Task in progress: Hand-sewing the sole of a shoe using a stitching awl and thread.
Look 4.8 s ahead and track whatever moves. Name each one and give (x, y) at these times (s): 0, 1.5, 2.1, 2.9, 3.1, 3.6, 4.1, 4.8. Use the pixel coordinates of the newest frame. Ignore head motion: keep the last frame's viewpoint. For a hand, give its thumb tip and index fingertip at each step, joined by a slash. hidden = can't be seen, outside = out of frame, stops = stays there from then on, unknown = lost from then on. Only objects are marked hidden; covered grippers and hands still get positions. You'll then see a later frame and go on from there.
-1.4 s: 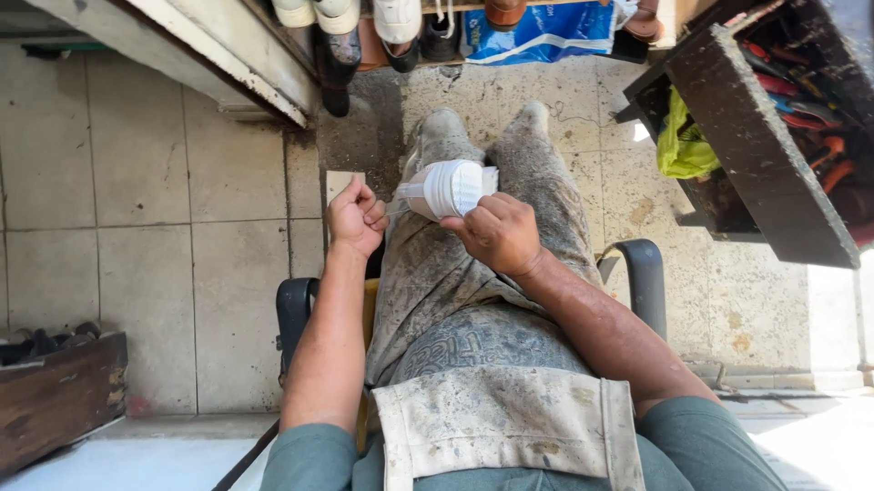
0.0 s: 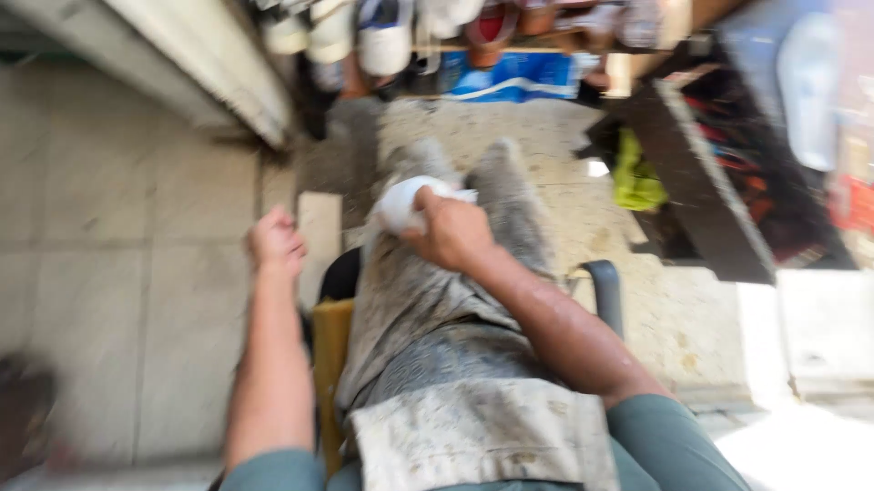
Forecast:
pale pink knit slip-on shoe with white sole: (414, 203) (474, 245) (504, 246) (517, 249) (515, 252) (504, 257) (504, 219) (488, 205)
red-handled scissors: hidden outside (620, 249) (597, 235) (591, 233) (583, 227) (608, 226) hidden
left hand: (285, 209)/(289, 222) (495, 206)/(523, 172) (532, 207)/(530, 207) (546, 200)/(535, 208) (543, 199)/(530, 207) (535, 201)/(521, 207) (490, 244)/(485, 190) (488, 241)/(497, 223)
right hand: (407, 236)/(424, 207) (866, 243)/outside (609, 267)/(616, 237) (592, 250)/(594, 235) (598, 247)/(595, 234) (593, 243)/(592, 226) (584, 237)/(607, 209) (851, 180)/(864, 171)

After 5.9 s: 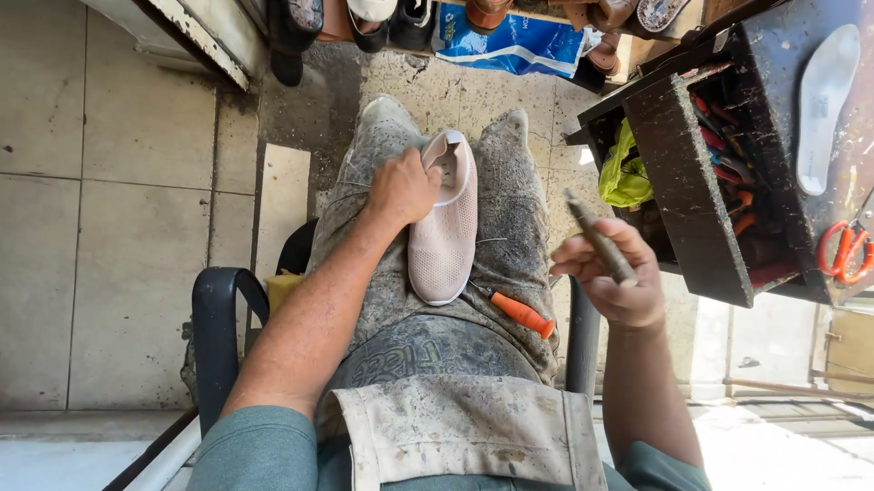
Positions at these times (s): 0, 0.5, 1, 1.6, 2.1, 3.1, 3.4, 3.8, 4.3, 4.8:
pale pink knit slip-on shoe with white sole: (442, 222) (440, 224) (440, 229) (442, 227) (448, 215) (456, 207) (456, 211) (487, 231) (603, 161) (515, 78)
cobbler's knife with brown handle: (598, 239) (458, 209) (452, 189) (464, 186) (493, 203) (839, 153) (854, 137) stops
left hand: (439, 174)/(421, 172) (412, 197)/(406, 213) (437, 178)/(433, 181) (451, 173)/(450, 188) (415, 172)/(418, 179) (445, 212)/(417, 209) (438, 206)/(425, 213) (496, 202)/(483, 189) (556, 345)/(572, 327) (518, 210)/(485, 129)
right hand: (595, 282)/(603, 228) (464, 227)/(468, 199) (468, 196)/(470, 177) (469, 194)/(471, 175) (487, 217)/(489, 201) (742, 200)/(762, 151) (549, 212)/(567, 166) (561, 222)/(588, 234) (633, 193)/(645, 190) (587, 150)/(588, 138)

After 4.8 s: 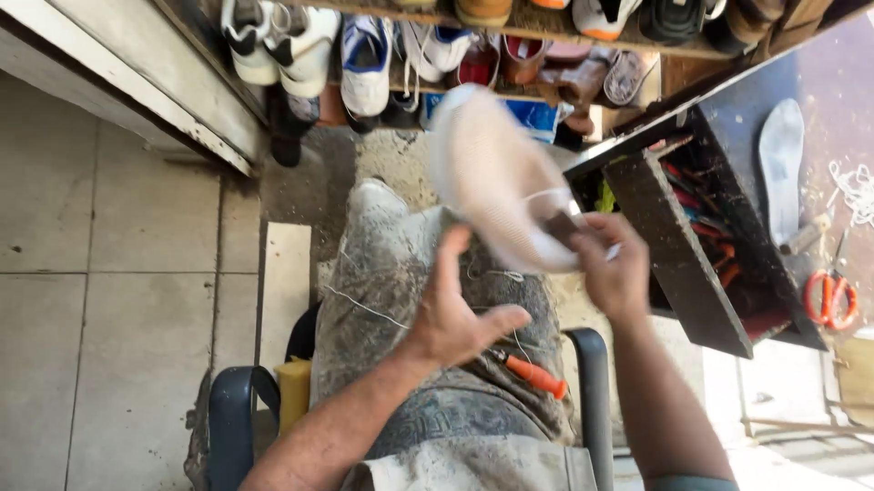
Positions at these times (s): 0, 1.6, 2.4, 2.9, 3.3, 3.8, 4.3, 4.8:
pale pink knit slip-on shoe with white sole: (503, 180) (141, 385) (97, 461) (122, 465) stops
left hand: (520, 321)/(482, 243) (278, 306)/(269, 314) outside (146, 385)/(128, 379) (377, 334)/(387, 283) (419, 334)/(403, 295) (404, 289)/(381, 266) (402, 290)/(391, 269)
right hand: (576, 241)/(575, 229) (455, 337)/(459, 320) unknown

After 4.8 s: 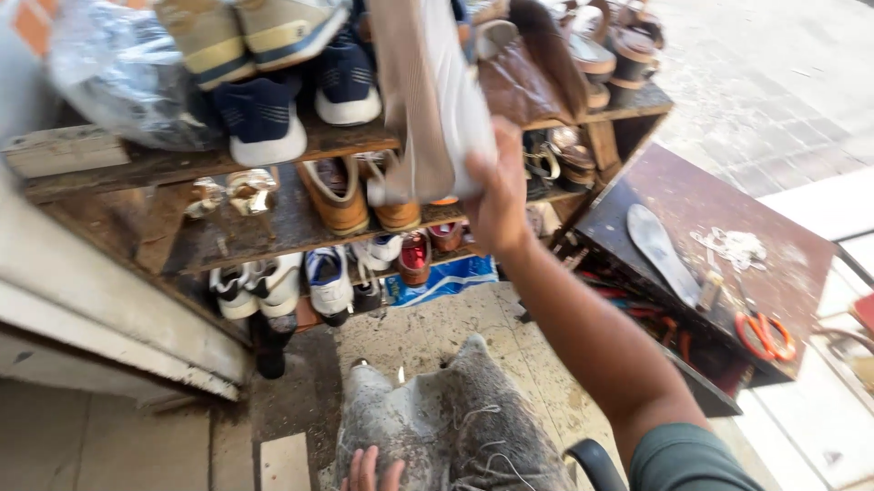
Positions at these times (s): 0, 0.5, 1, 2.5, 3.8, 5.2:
pale pink knit slip-on shoe with white sole: (430, 95) (432, 387) (459, 409) (393, 446) (410, 458) (392, 425)
orange-handled stitching awl: outside outside outside (482, 473) (499, 473) (474, 451)
left hand: (410, 473)/(394, 454) (453, 429)/(423, 393) (468, 446)/(443, 406) (321, 454)/(330, 440) outside/(371, 451) (387, 437)/(349, 411)
right hand: (474, 163)/(473, 134) (487, 418)/(481, 399) (520, 441)/(487, 421) outside outside/(486, 463) (470, 473)/(469, 446)

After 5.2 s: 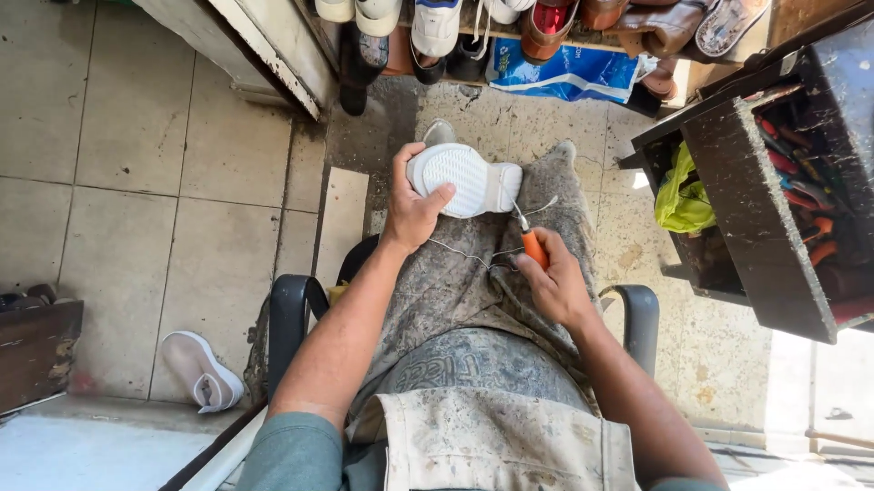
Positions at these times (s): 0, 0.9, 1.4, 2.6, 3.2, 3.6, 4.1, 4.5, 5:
pale pink knit slip-on shoe with white sole: (462, 181) (463, 195) (463, 196) (465, 194) (464, 195) (465, 196) (476, 206) stops
orange-handled stitching awl: (530, 241) (500, 242) (495, 247) (500, 240) (499, 239) (503, 231) (512, 228) (507, 228) (522, 227)
left hand: (454, 188)/(425, 147) (465, 210)/(434, 162) (465, 210)/(434, 162) (463, 212)/(434, 163) (461, 212)/(433, 164) (464, 211)/(435, 164) (469, 225)/(458, 179) (469, 225)/(457, 180) (476, 238)/(463, 180)
right hand: (520, 255)/(528, 234) (497, 258)/(497, 226) (494, 266)/(492, 232) (498, 256)/(497, 223) (497, 256)/(497, 224) (507, 251)/(501, 220) (524, 247)/(507, 231) (510, 243)/(499, 227) (530, 242)/(512, 224)

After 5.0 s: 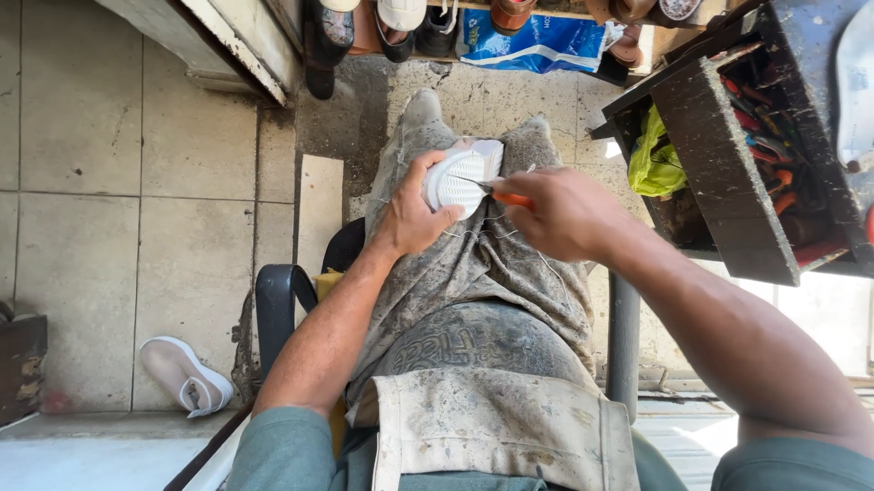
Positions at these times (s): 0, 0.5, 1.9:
pale pink knit slip-on shoe with white sole: (460, 177) (505, 219) (512, 270)
orange-handled stitching awl: (503, 194) (614, 283) (623, 343)
left hand: (457, 211)/(439, 153) (492, 256)/(480, 170) (534, 320)/(527, 227)
right hand: (512, 208)/(493, 193) (620, 299)/(606, 272) (639, 363)/(620, 333)

